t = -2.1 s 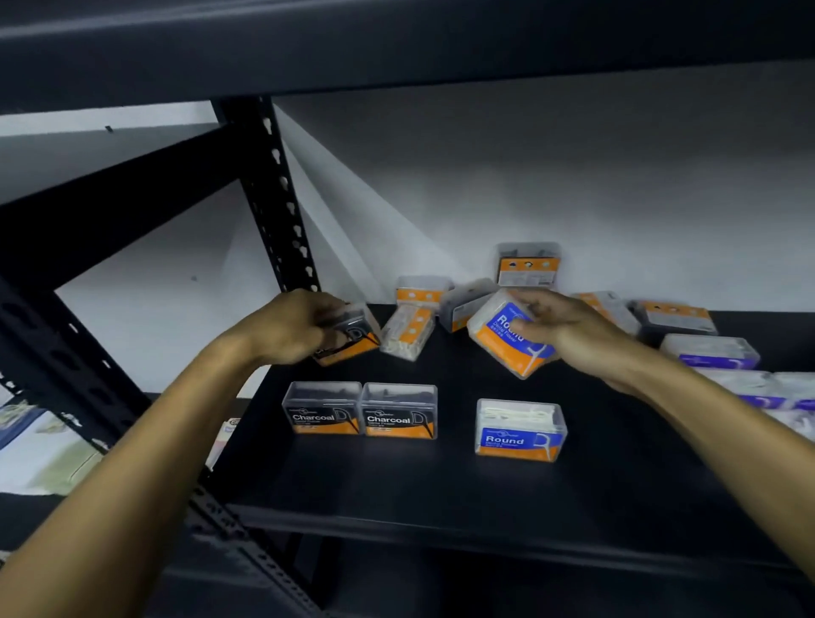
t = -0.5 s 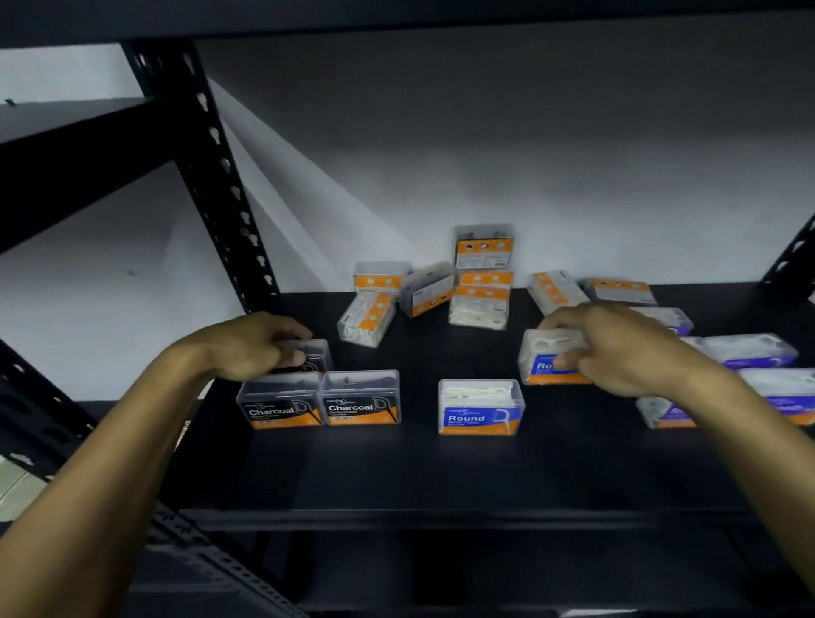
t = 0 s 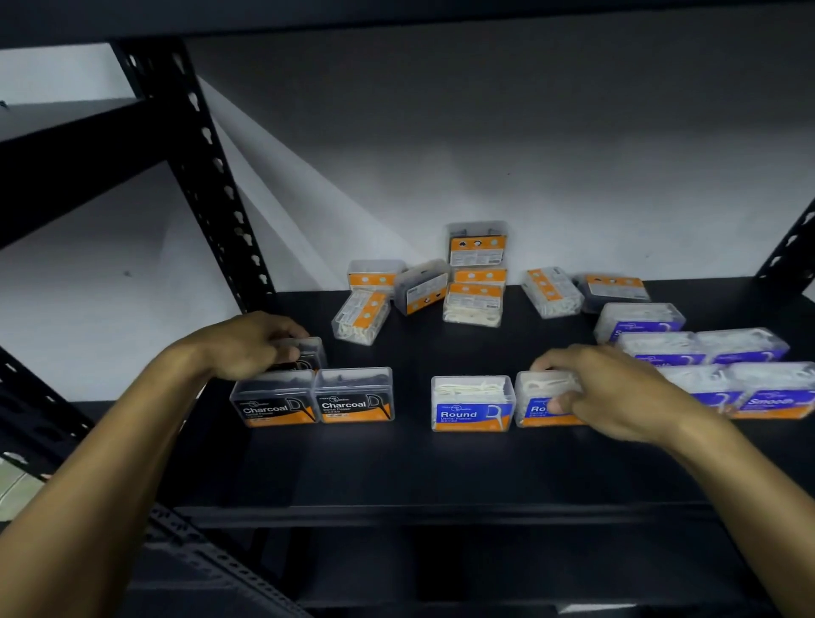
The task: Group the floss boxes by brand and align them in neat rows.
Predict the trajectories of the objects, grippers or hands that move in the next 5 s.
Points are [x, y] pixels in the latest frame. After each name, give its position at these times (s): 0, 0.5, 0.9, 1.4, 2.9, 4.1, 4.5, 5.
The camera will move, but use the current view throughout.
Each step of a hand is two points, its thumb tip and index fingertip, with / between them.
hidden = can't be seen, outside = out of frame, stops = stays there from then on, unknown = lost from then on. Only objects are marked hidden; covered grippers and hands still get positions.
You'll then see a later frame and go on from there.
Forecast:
black Charcoal floss box: [297, 356] [297, 355] [281, 353] stops
blue Round floss box: [362, 316] [362, 316] [362, 316] [364, 320] [321, 254] [292, 265] [289, 268] [279, 272]
black Charcoal floss box: [422, 287] [422, 287] [422, 287] [422, 287] [394, 317] [396, 304] [369, 316] [357, 341]
left hand: [295, 349]/[310, 343] [300, 349]/[310, 334] [340, 290]/[324, 282] [398, 316]/[357, 290] [319, 229]/[335, 243] [289, 240]/[308, 250] [285, 243]/[307, 255] [275, 248]/[293, 256]
right hand: [555, 401]/[528, 376] [547, 404]/[521, 352] [515, 346]/[496, 303] [451, 304]/[429, 288] [432, 348]/[415, 318] [404, 331]/[390, 277] [367, 322]/[351, 277] [353, 341]/[344, 317]

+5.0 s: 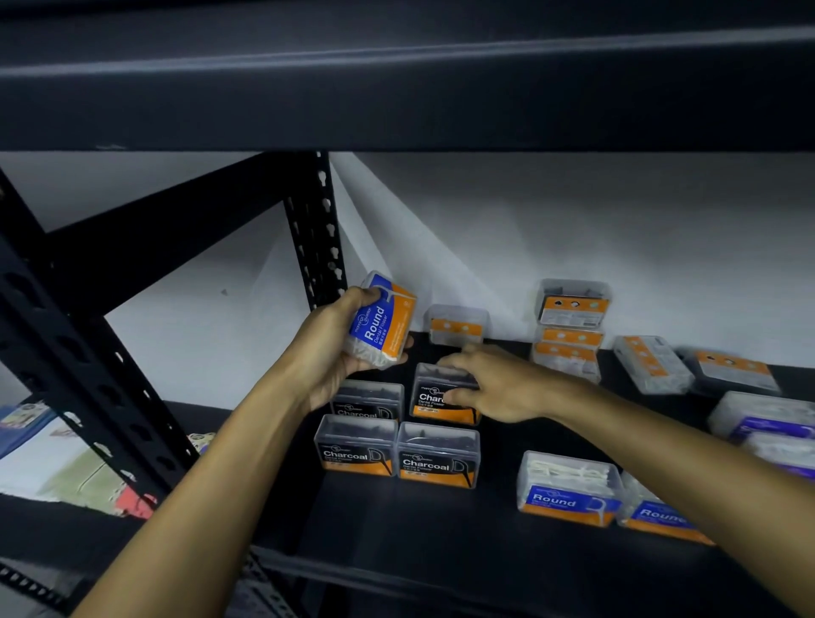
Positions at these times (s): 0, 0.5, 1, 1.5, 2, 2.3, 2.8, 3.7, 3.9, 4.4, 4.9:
blue Round floss box: [381, 320] [378, 323] [389, 325] [549, 389] [555, 425] [552, 430] [560, 432] stops
left hand: [382, 296]/[394, 303] [378, 301]/[392, 309] [390, 302]/[406, 311] [564, 371]/[559, 370] [571, 434]/[578, 416] [565, 440]/[575, 423] [574, 442]/[585, 424] [578, 444]/[588, 420] [577, 443]/[589, 421] [540, 364]/[540, 351] [497, 332]/[499, 342]
right hand: [440, 395]/[430, 367] [432, 411]/[424, 384] [434, 405]/[429, 363] [608, 388]/[598, 380] [649, 447]/[623, 403] [637, 455]/[614, 400] [637, 454]/[613, 402] [639, 456]/[612, 402] [639, 456]/[613, 402] [628, 409]/[615, 374] [592, 312]/[594, 273]

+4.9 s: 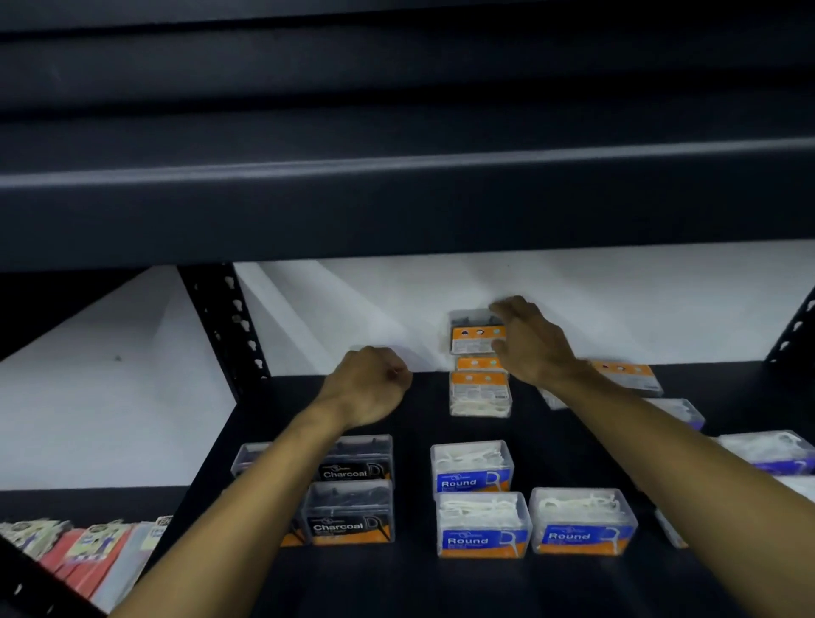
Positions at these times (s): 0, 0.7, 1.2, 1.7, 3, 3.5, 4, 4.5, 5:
black Charcoal floss box: [476, 331] [464, 337] [334, 320] [286, 358] [268, 367] [305, 368] [296, 405] [295, 420] [298, 420]
blue Round floss box: [374, 366] [374, 366] [374, 366] [364, 371] [387, 364] [450, 362] [472, 388] [475, 401] [475, 400]
left hand: [404, 372]/[410, 381] [447, 313]/[454, 352] [313, 302]/[330, 310] [266, 328]/[283, 338] [238, 333]/[283, 344] [275, 351]/[308, 355] [279, 395]/[312, 378] [279, 415]/[314, 404] [285, 421]/[317, 411]
right hand: [495, 338]/[493, 301] [491, 375]/[485, 339] [439, 352]/[435, 328] [378, 376]/[369, 341] [388, 359]/[381, 345] [440, 343]/[426, 341] [471, 376]/[448, 340] [469, 386]/[446, 353] [471, 389]/[448, 349]

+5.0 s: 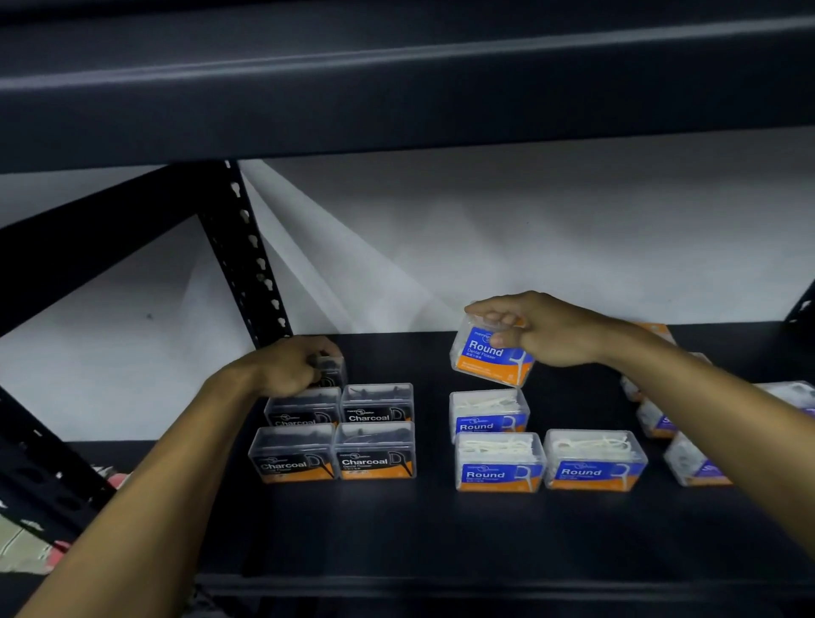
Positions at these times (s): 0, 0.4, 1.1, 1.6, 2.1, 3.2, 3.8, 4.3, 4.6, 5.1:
black Charcoal floss box: [323, 370] [326, 371] [326, 370] [327, 369] [302, 373] stops
blue Round floss box: [493, 350] [537, 346] [565, 404] [565, 406] stops
blue Round floss box: [494, 351] [494, 351] [494, 351] [494, 351] [494, 351] [473, 323] [452, 300] [436, 304] [428, 304] [411, 301]
blue Round floss box: [496, 315] [496, 315] [496, 315] [496, 315] [496, 315] [511, 317] [496, 323] [490, 336] [492, 334] [486, 325]
left hand: [311, 371]/[340, 363] [315, 372]/[341, 367] [318, 369]/[339, 349] [319, 374]/[338, 347] [448, 331]/[444, 309] [488, 300]/[479, 317] [427, 273]/[462, 281] [430, 268]/[431, 285] [417, 280]/[415, 299] [393, 274]/[400, 296]
right hand: [489, 338]/[467, 302] [533, 338]/[511, 299] [566, 402]/[532, 378] [567, 406]/[532, 377] [554, 386]/[531, 348] [530, 321]/[509, 294] [506, 326]/[506, 297] [472, 327]/[487, 300] [519, 320]/[475, 297] [498, 324]/[487, 310]

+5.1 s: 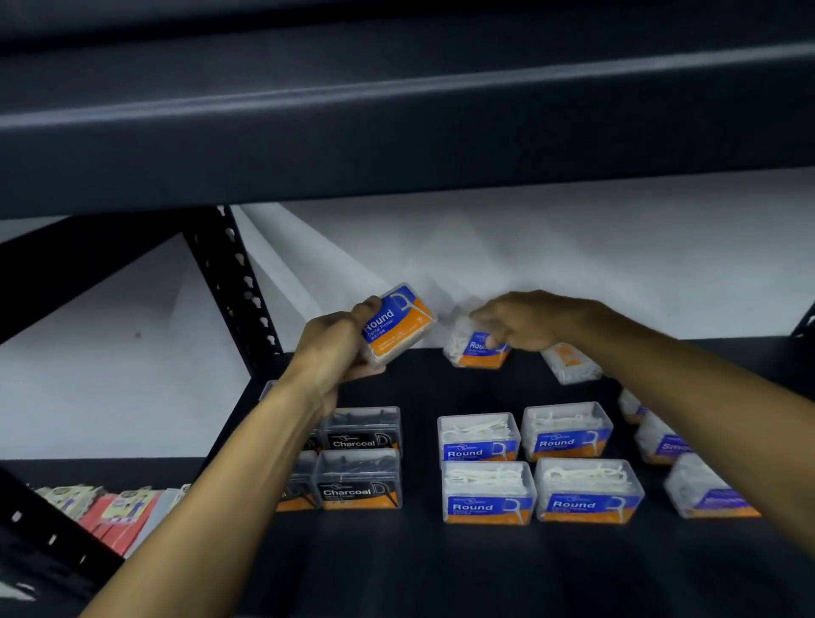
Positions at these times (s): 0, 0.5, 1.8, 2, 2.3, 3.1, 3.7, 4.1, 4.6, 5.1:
blue Round floss box: [395, 324] [423, 329] [476, 393] [477, 392] [478, 392] [471, 395] stops
blue Round floss box: [478, 344] [528, 337] [542, 390] [542, 390] [542, 390] [555, 387] stops
black Charcoal floss box: [640, 352] [640, 352] [640, 352] [640, 352] [640, 352] [640, 352] [640, 352] [655, 354] [611, 285] [552, 293]
purple Smooth floss box: [570, 362] [570, 362] [570, 362] [570, 362] [570, 362] [570, 362] [570, 362] [570, 362] [570, 362] [643, 341]
left hand: [377, 295]/[385, 317] [406, 317]/[407, 324] [468, 394]/[468, 378] [469, 395]/[468, 378] [470, 393]/[469, 376] [483, 351]/[473, 331] [618, 340]/[598, 311] [640, 367]/[640, 343] [611, 281]/[609, 268] [536, 260]/[559, 284]
right hand: [489, 343]/[479, 329] [523, 319]/[509, 303] [544, 384]/[520, 362] [542, 390]/[523, 374] [539, 390]/[522, 373] [552, 358]/[541, 332] [713, 339]/[688, 326] [761, 363]/[729, 338] [648, 339]/[633, 321] [542, 343]/[569, 334]

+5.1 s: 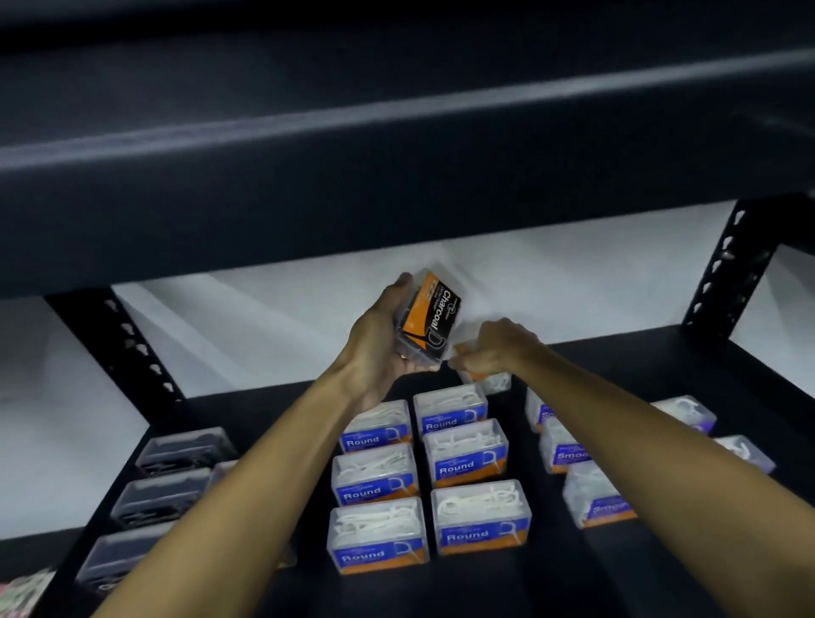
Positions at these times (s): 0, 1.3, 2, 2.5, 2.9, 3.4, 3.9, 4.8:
black Charcoal floss box: [429, 316] [340, 335] [265, 412] [271, 431] [269, 430] stops
purple Smooth floss box: [484, 370] [450, 340] [381, 365] [391, 366] [399, 361] [524, 341] [633, 367] [629, 388]
left hand: [412, 282]/[443, 303] [325, 319]/[340, 332] [249, 419]/[265, 391] [256, 440]/[275, 415] [252, 447]/[281, 408] [494, 420]/[464, 365] [522, 447]/[480, 380] [520, 447]/[479, 379]
right hand: [447, 360]/[478, 346] [452, 300]/[440, 329] [375, 355]/[386, 343] [387, 360]/[393, 331] [394, 356]/[401, 326] [516, 335]/[513, 313] [640, 371]/[624, 359] [640, 391]/[609, 370]

